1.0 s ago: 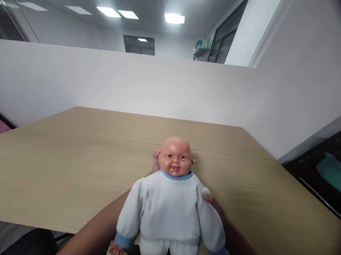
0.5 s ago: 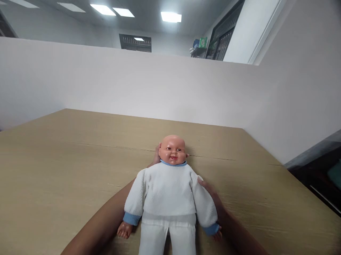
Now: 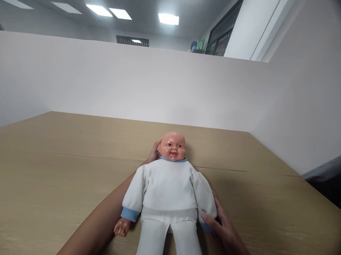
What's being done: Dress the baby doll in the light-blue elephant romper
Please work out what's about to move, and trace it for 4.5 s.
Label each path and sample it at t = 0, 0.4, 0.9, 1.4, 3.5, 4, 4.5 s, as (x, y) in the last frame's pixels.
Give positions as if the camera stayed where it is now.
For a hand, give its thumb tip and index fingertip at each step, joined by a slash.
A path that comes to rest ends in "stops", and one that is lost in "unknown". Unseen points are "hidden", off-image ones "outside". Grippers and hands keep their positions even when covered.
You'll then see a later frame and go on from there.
baby doll in white outfit: (170, 197) (169, 187) (169, 183) stops
left hand: (161, 140)/(172, 144) (164, 138)/(175, 145) (164, 136)/(174, 141) (165, 137)/(173, 141) outside unknown

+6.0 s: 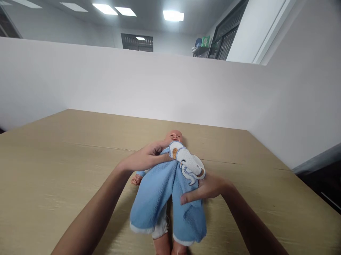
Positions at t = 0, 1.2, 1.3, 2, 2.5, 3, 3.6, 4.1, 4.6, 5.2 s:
light-blue elephant romper: (173, 190) (180, 193) (182, 195) (190, 180) (196, 232) outside (175, 223) (169, 232) (167, 233) (172, 207)
left hand: (178, 157)/(184, 154) (172, 156)/(180, 150) (172, 164)/(179, 163) (175, 168)/(174, 172) (170, 230)/(179, 216) outside/(165, 235) (161, 217)/(162, 211) (154, 236)/(155, 225) (154, 234)/(155, 224) (151, 200)/(154, 195)
right hand: (184, 207)/(172, 176) (203, 231)/(175, 190) (205, 231)/(173, 189) unknown

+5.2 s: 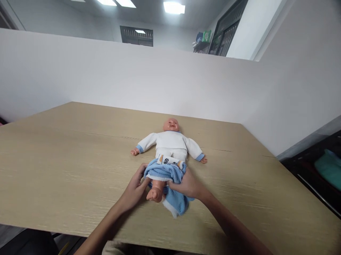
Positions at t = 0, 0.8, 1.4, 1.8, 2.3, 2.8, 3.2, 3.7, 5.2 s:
light-blue elephant romper: (169, 178) (174, 186) (179, 187) (181, 183) (181, 185) (182, 180) (179, 177) (179, 175) (177, 186)
left hand: (152, 172)/(155, 170) (176, 169)/(177, 164) (175, 176)/(182, 172) (169, 184)/(177, 178) (170, 184)/(180, 179) (178, 174)/(181, 176) (173, 178)/(179, 179) (180, 180)/(188, 172) (174, 187)/(180, 174)
right hand: (168, 183)/(165, 167) (188, 178)/(178, 166) (190, 172)/(180, 169) (192, 170)/(183, 168) (195, 177)/(188, 178) (200, 183)/(186, 176) (197, 189)/(181, 185) (187, 175)/(185, 171) (186, 192)/(189, 181)

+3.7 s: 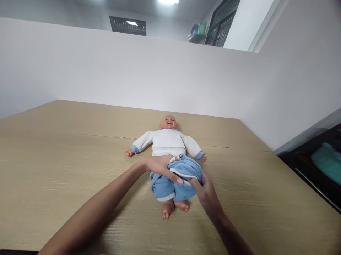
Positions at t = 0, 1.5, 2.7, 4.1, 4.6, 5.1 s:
baby doll in white outfit: (168, 147) (168, 147) (168, 147) (166, 149) (165, 151) (165, 153)
light-blue elephant romper: (178, 177) (176, 189) (171, 180) (165, 168) (164, 171) (165, 174)
left hand: (179, 184)/(188, 173) (173, 191)/(179, 176) (154, 169)/(157, 169) (154, 143)/(152, 148) (149, 149)/(154, 148) (149, 146)/(151, 148)
right hand: (187, 176)/(184, 171) (186, 195)/(189, 182) (186, 164)/(183, 161) (182, 146)/(182, 149) (185, 149)/(179, 147) (185, 149)/(183, 152)

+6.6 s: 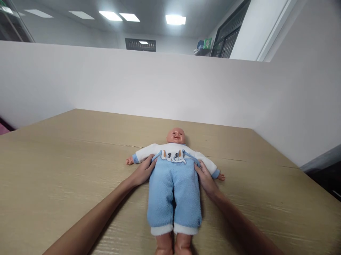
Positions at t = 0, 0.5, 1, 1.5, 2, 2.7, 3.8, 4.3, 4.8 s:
left hand: (158, 159)/(160, 162) (158, 155)/(162, 155) (157, 156)/(159, 158) (153, 154)/(154, 153) (152, 156)/(155, 154) (149, 160)/(152, 157) (158, 146)/(157, 146) unknown
right hand: (194, 164)/(191, 160) (196, 162)/(193, 158) (195, 164)/(195, 166) (182, 138)/(182, 140) unknown

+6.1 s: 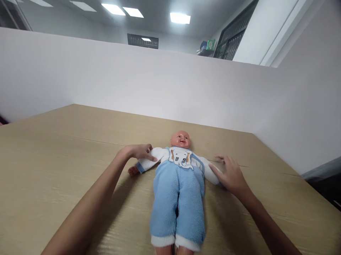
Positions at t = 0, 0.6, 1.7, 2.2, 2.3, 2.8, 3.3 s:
left hand: (156, 161)/(153, 152) (202, 167)/(201, 155) (196, 156)/(190, 159) (190, 148)/(188, 149) (190, 147)/(187, 149) (191, 153)/(189, 150) (192, 150)/(188, 149)
right hand: (210, 166)/(214, 159) (219, 180)/(221, 172) (205, 160)/(202, 162) unknown

